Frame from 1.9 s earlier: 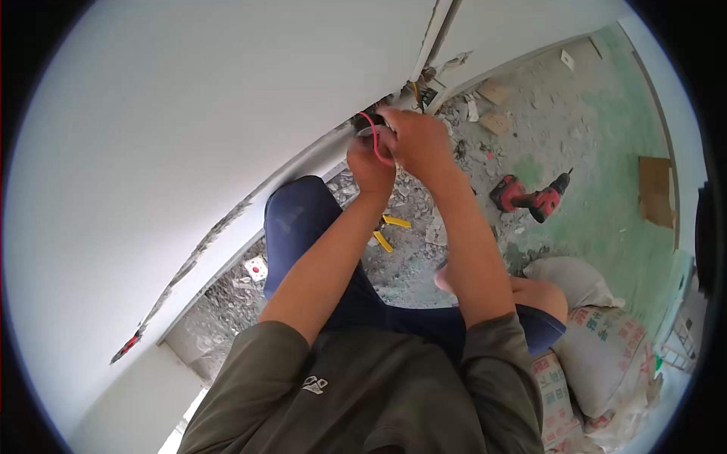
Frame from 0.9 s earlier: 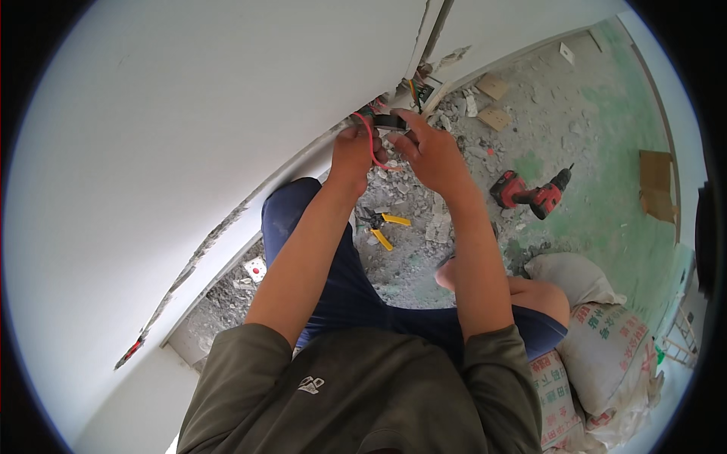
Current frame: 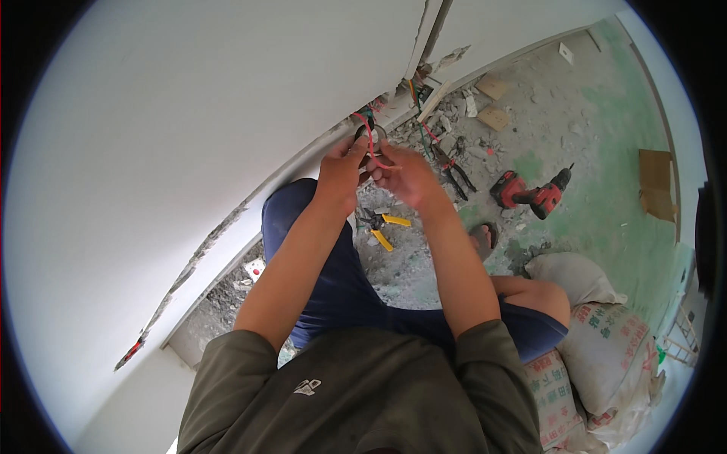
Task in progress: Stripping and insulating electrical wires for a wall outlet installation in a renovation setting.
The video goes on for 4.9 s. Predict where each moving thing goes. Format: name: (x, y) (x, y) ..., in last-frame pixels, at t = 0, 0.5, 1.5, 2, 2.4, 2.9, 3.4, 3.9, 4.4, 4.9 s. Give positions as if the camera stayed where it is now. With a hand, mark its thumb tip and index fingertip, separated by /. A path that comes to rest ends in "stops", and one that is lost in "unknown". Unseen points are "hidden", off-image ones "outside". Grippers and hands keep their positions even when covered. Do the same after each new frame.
black electrical tape roll: (370, 137) (363, 137) (362, 129) (366, 125) (377, 115) (389, 127) (367, 135) (363, 135) (366, 135) (389, 125)
left hand: (363, 139)/(367, 141) (355, 135)/(363, 130) (350, 129)/(353, 125) (354, 137)/(371, 133) (368, 121)/(383, 128) (366, 115)/(374, 129) (361, 144)/(362, 144) (364, 139)/(363, 134) (373, 133)/(364, 125) (368, 130)/(384, 135)
right hand: (389, 138)/(372, 146) (382, 123)/(372, 119) (392, 129)/(390, 117) (381, 130)/(374, 107) (387, 124)/(394, 107) (391, 141)/(408, 140) (378, 137)/(369, 148) (381, 121)/(378, 131) (385, 129)/(383, 127) (396, 133)/(403, 116)

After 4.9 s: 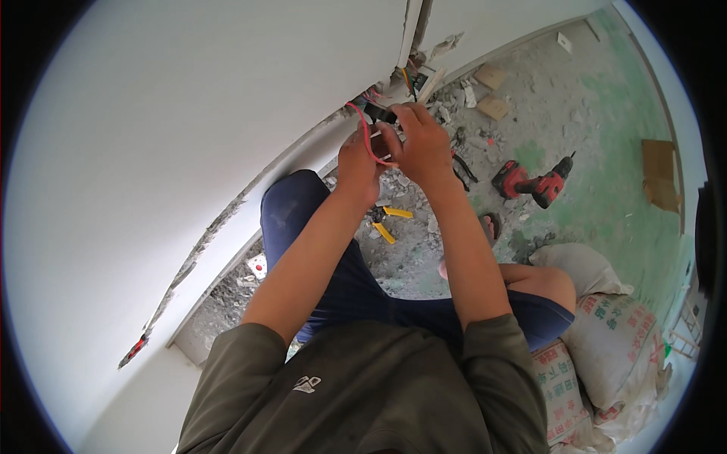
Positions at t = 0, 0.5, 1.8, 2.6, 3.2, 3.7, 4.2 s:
black electrical tape roll: (382, 115) (377, 126) (378, 133) (391, 113) (394, 119) (356, 133) (344, 136)
left hand: (362, 121)/(378, 125) (362, 116)/(368, 129) (377, 135)/(376, 129) (376, 138)/(372, 125) (381, 134)/(377, 119) (364, 140)/(364, 135) (352, 144)/(351, 135)
right hand: (390, 123)/(396, 105) (386, 139)/(392, 136) (380, 136)/(383, 146) (392, 119)/(400, 106) (397, 121)/(399, 122) (383, 133)/(381, 120) (377, 123)/(364, 113)

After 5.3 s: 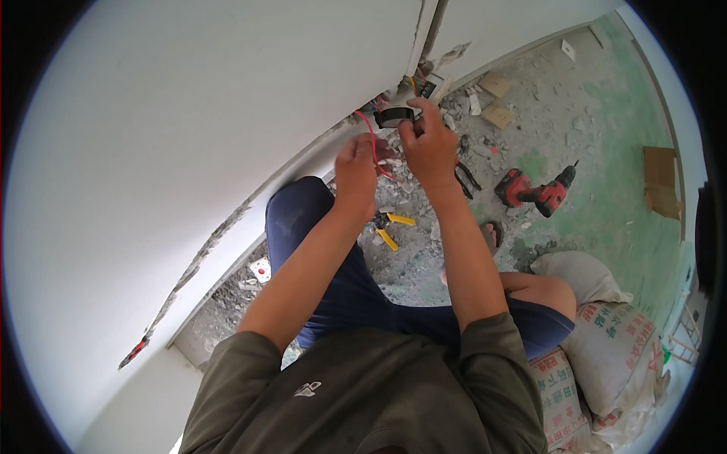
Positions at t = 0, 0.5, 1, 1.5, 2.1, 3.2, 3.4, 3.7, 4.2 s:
black electrical tape roll: (395, 117) (399, 119) (378, 135) (365, 136) (357, 135) (393, 124) (393, 129) (372, 137) (355, 135)
left hand: (367, 132)/(375, 132) (375, 119)/(383, 133) (375, 130)/(362, 136) (366, 149)/(351, 139) (361, 138)/(360, 133) (373, 114)/(382, 132) (376, 113)/(372, 131) (370, 137)/(366, 149) (360, 142)/(367, 141)
right hand: (408, 120)/(409, 101) (409, 125)/(413, 113) (376, 145)/(381, 152) (369, 144)/(367, 162) (380, 121)/(378, 126) (400, 135)/(411, 119) (397, 134)/(413, 136) (383, 134)/(380, 154) (381, 131)/(381, 142)

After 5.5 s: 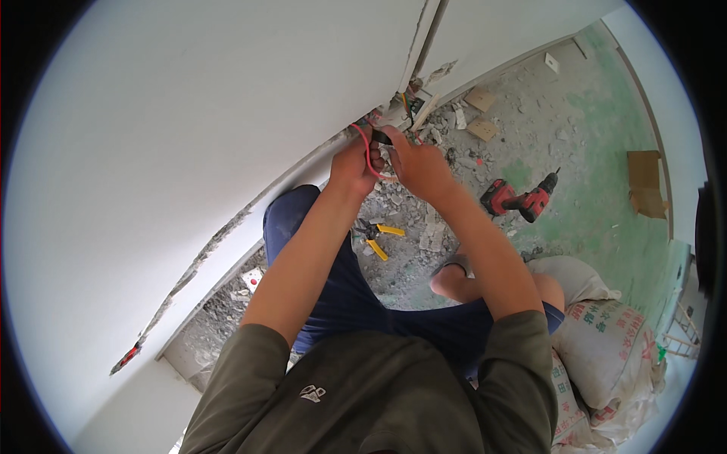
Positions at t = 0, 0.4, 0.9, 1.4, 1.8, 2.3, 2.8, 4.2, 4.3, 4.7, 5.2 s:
black electrical tape roll: (384, 141) (383, 141) (385, 146) (385, 147) (380, 159) (390, 173) (394, 166) hidden hidden (389, 167) (357, 176)
left hand: (366, 127)/(373, 134) (372, 127)/(376, 138) (375, 129)/(381, 142) (374, 129)/(378, 145) (372, 130)/(378, 146) (373, 128)/(378, 145) (361, 151)/(368, 153) (361, 171)/(365, 163) (360, 170)/(364, 162) (376, 159)/(387, 161) (355, 168)/(361, 154)
right hand: (393, 154)/(392, 129) (382, 133)/(385, 145) (384, 130)/(380, 148) (385, 135)/(381, 153) (379, 137)/(375, 149) (405, 159)/(399, 167) (384, 153)/(386, 142) (370, 143)/(383, 142) (368, 141)/(380, 142) (390, 148)/(382, 150) (387, 148)/(379, 133)

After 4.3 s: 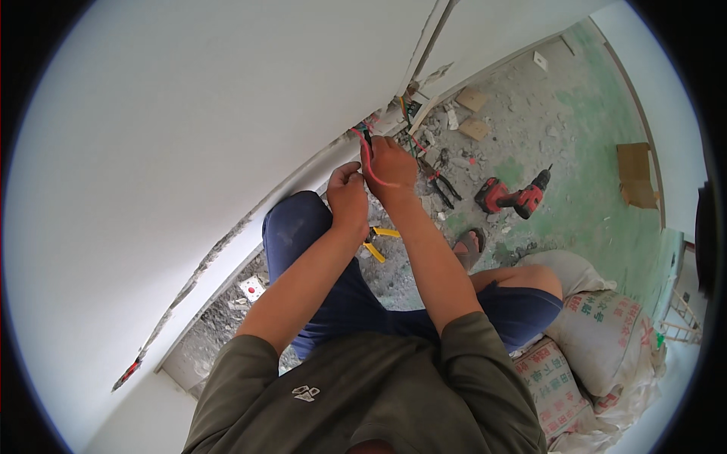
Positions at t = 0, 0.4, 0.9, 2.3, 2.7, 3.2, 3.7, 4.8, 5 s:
black electrical tape roll: hidden (386, 170) (355, 180) (337, 186) (340, 188) (343, 186) (338, 186) stops
long red wire with stripped end: (369, 158) (369, 158) (369, 158) (356, 155) stops
wire bundle with black taped splice: (367, 135) (369, 136) (369, 136) (365, 137) (356, 124) (357, 127) (356, 126) (356, 118) (352, 118)
left hand: (358, 174)/(361, 165) (374, 162)/(384, 164) (353, 172)/(358, 158) (339, 152)/(349, 172) (342, 154)/(350, 175) (344, 152)/(354, 174) (338, 154)/(351, 174) (334, 148)/(352, 168) (333, 148)/(350, 168)
right hand: (364, 144)/(376, 146) (387, 151)/(378, 154) (384, 151)/(376, 136) (360, 149)/(363, 132) (346, 137)/(353, 128) (356, 141)/(357, 128) (351, 134)/(352, 128) (340, 126)/(362, 125) (342, 127)/(355, 124)

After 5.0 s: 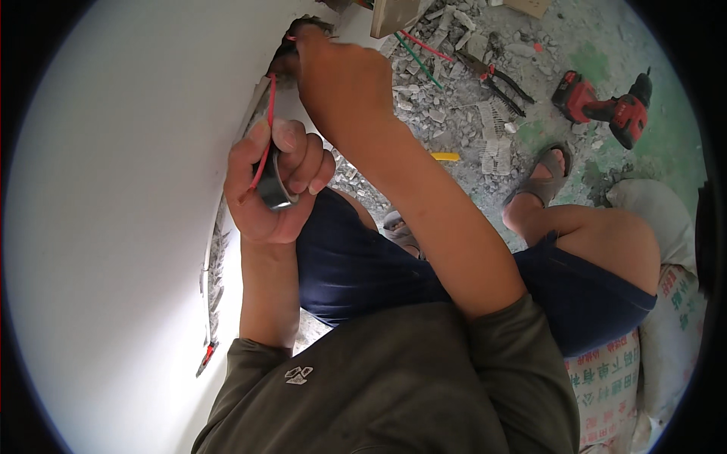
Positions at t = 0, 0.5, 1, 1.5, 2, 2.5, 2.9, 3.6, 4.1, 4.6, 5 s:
black electrical tape roll: (274, 180) (281, 177) (287, 175) (282, 180) (286, 175) (279, 178) (271, 182) (269, 186) (283, 180) (281, 182) (326, 173)
long red wire with stripped end: (270, 128) (275, 127) (280, 125) (272, 130) (275, 129) (269, 129) (268, 132) (269, 129) (282, 120) (278, 123) (311, 108)
wire bundle with black taped splice: (286, 49) (282, 56) (283, 50) (272, 59) (291, 46) (293, 49) (298, 49) (292, 50) (305, 44) (295, 42) (295, 42)
left hand: (252, 126)/(284, 149) (258, 124)/(295, 144) (261, 122)/(297, 142) (251, 125)/(288, 145) (256, 122)/(290, 142) (250, 126)/(284, 145) (254, 126)/(280, 149) (250, 132)/(277, 151) (267, 123)/(292, 145) (266, 128)/(291, 144) (314, 125)/(330, 128)
right hand: (291, 61)/(311, 47) (294, 66)/(300, 50) (300, 66)/(302, 62) (293, 61)/(296, 58) (298, 71)/(316, 46) (278, 69)/(311, 36) (282, 60)/(304, 37) (295, 48)/(313, 49) (299, 53)/(314, 40) (327, 84)/(297, 61) (324, 94)/(284, 65)

